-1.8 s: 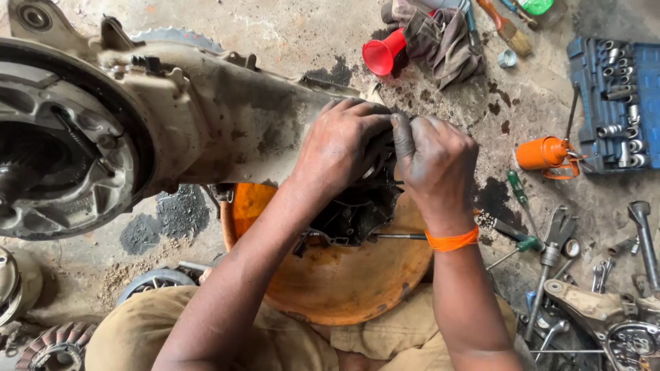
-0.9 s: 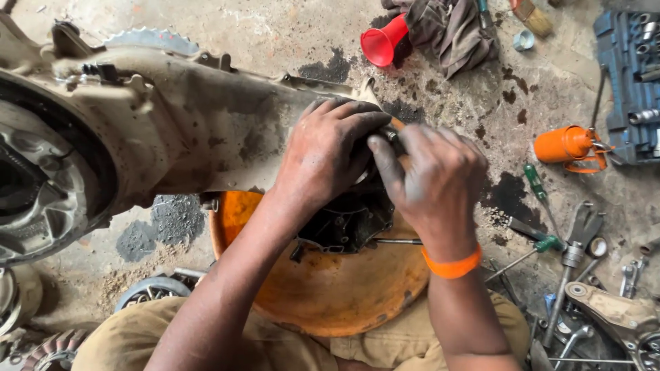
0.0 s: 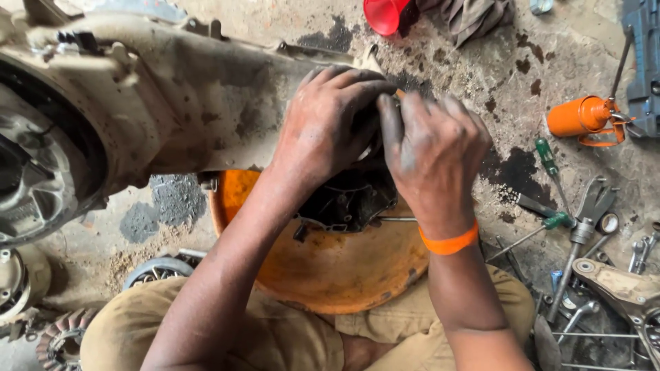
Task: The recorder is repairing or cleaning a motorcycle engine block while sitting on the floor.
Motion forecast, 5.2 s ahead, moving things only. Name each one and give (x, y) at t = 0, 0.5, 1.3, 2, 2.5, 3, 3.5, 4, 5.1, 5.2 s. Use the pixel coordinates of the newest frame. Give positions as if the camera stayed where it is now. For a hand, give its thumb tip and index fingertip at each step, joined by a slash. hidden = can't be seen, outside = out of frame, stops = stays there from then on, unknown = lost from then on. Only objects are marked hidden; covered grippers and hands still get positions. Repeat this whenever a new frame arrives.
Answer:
motorcycle engine casing with brake drum: (175, 108) (179, 107) (193, 122) (190, 115) (184, 116) (189, 108) (190, 117) (203, 104) (184, 108) (187, 107)
T-handle socket wrench: (399, 220) (399, 220) (450, 208) (600, 233) (628, 200) (636, 186) outside (635, 154) (628, 196) (629, 199)
left hand: (375, 115)/(387, 82) (374, 119)/(385, 87) (381, 124)/(399, 62) (395, 127)/(406, 98) (400, 132)/(417, 96) (396, 128)/(409, 98) (394, 147)/(410, 90) (388, 140)/(410, 72) (384, 128)/(407, 82) (386, 132)/(408, 85)
right hand: (387, 97)/(406, 104) (378, 111)/(403, 138) (472, 197)/(490, 183) outside outside outside unknown

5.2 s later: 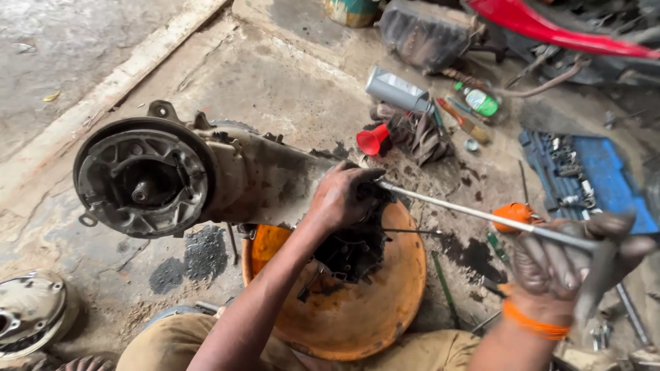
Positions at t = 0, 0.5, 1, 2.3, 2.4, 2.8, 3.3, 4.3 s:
motorcycle engine casing with brake drum: (253, 180) (245, 177) (262, 190) (303, 216) (298, 212) (290, 206) (267, 191) (248, 177)
T-handle socket wrench: (500, 220) (497, 209) (503, 264) (567, 244) (534, 208) (558, 208) (471, 214) (598, 213)
left hand: (371, 198)/(381, 171) (367, 198)/(375, 165) (427, 259)/(420, 207) (601, 232)/(581, 189) (580, 180)/(560, 180) (559, 198)/(533, 193) (536, 186)/(529, 189) (608, 246)/(591, 228)
right hand: (640, 241)/(591, 235) (586, 241)/(603, 212) (587, 287)/(548, 274) (446, 230)/(445, 222) (440, 230)/(440, 222) (432, 232)/(433, 229) (428, 232)/(426, 227) (389, 242)/(392, 210)

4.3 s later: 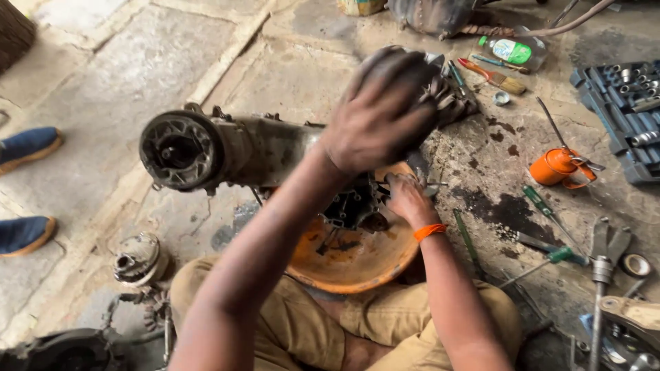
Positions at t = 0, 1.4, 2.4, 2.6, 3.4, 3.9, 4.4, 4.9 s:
motorcycle engine casing with brake drum: (258, 151) (259, 153) (239, 135) (227, 132) (249, 142) (237, 133) (215, 123) (241, 131)
T-handle socket wrench: (423, 88) (421, 64) (385, 115) (377, 117) (480, 43) (375, 112) (372, 119) (424, 87)
left hand: (441, 114)/(429, 104) (445, 40)/(421, 27) (419, 128)/(455, 92) (404, 125)/(444, 87) (444, 50)/(431, 60) (467, 92)/(420, 86) (454, 109)/(398, 85) (478, 79)/(458, 72)
right hand: (392, 197)/(393, 167) (398, 191)/(391, 183) (398, 194)/(387, 182) (396, 195)/(388, 183) (390, 195)/(386, 183) (389, 196)/(387, 181) (392, 196)/(387, 180) (387, 195)/(382, 174)

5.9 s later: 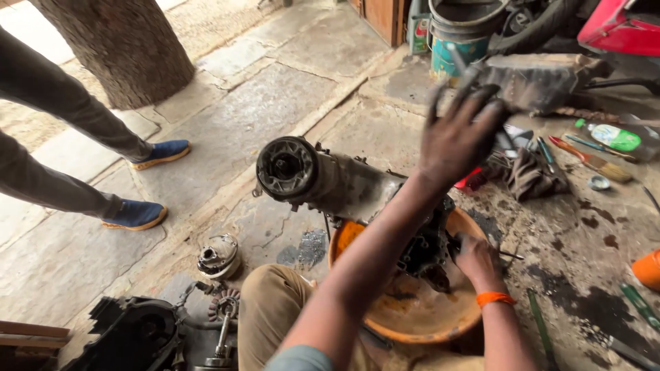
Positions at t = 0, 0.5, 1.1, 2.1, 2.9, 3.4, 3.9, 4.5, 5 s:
motorcycle engine casing with brake drum: (351, 191) (341, 170) (339, 187) (328, 177) (363, 188) stops
T-handle socket wrench: (480, 103) (496, 177) (508, 122) (459, 172) (540, 178) (524, 169) (526, 205) (521, 193) (515, 204)
left hand: (505, 120)/(501, 103) (556, 143)/(540, 155) (499, 144)/(510, 126) (500, 160)/(500, 169) (519, 191)/(515, 182) (525, 177)/(499, 169) (509, 219)/(522, 203) (511, 204)/(525, 182) (512, 205)/(496, 185)
right hand: (466, 250)/(462, 231) (469, 249)/(464, 240) (469, 250)/(466, 241) (474, 255)/(467, 257) (458, 217)/(466, 205) (449, 218)/(471, 187) (461, 204)/(479, 201) (465, 204)/(472, 203) (456, 207)/(470, 203)

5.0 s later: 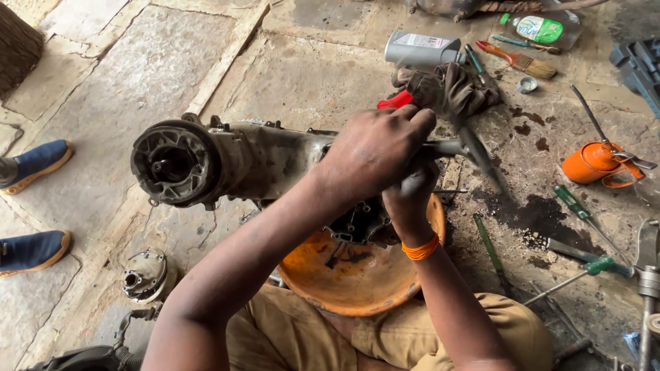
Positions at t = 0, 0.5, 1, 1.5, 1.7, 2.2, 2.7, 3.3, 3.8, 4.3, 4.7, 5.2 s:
motorcycle engine casing with brake drum: (263, 162) (264, 163) (242, 170) (253, 158) (261, 159) (274, 161) (277, 158) stops
T-handle socket wrench: (438, 147) (433, 150) (314, 143) (305, 150) (320, 149) (323, 149) (322, 144) stops
small metal bolt: hidden hidden hidden hidden hidden (355, 137) (356, 133) (358, 133) (360, 129) (363, 127) (357, 132) (367, 128)
left hand: (434, 150)/(415, 128) (431, 147)/(408, 132) (337, 124)/(338, 116) (308, 163)/(313, 177) (318, 161)/(320, 166) (321, 156)/(328, 161) (319, 152)/(327, 159) stops
right hand: (378, 160)/(393, 150) (371, 161)/(403, 146) (373, 152)/(378, 145) (364, 150)/(373, 151) (369, 131)/(381, 135) (359, 134)/(361, 129) (360, 137)/(359, 125) (358, 137)/(358, 124) (362, 129)/(368, 123) (366, 127)/(373, 127) (362, 134)/(361, 125) (369, 130)/(377, 126)

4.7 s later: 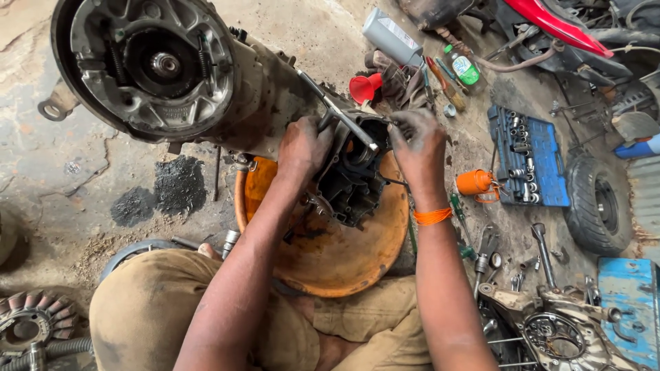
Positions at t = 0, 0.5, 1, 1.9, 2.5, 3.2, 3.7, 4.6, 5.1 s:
small metal bolt: (386, 121) (386, 119) (413, 122) (350, 217) (341, 217) hidden hidden hidden hidden
left hand: (333, 121)/(325, 131) (334, 122)/(327, 131) (334, 120)/(326, 131) (332, 120)/(327, 123) (332, 118)/(328, 123) (332, 123)/(329, 121) (330, 122)/(327, 122) (330, 121)/(327, 118) (328, 120)/(325, 116)
right hand: (391, 125)/(393, 117) (390, 123)/(397, 121) (420, 125)/(421, 122) (357, 226)/(358, 216) (345, 223)/(349, 218) (342, 214)/(353, 227) stops

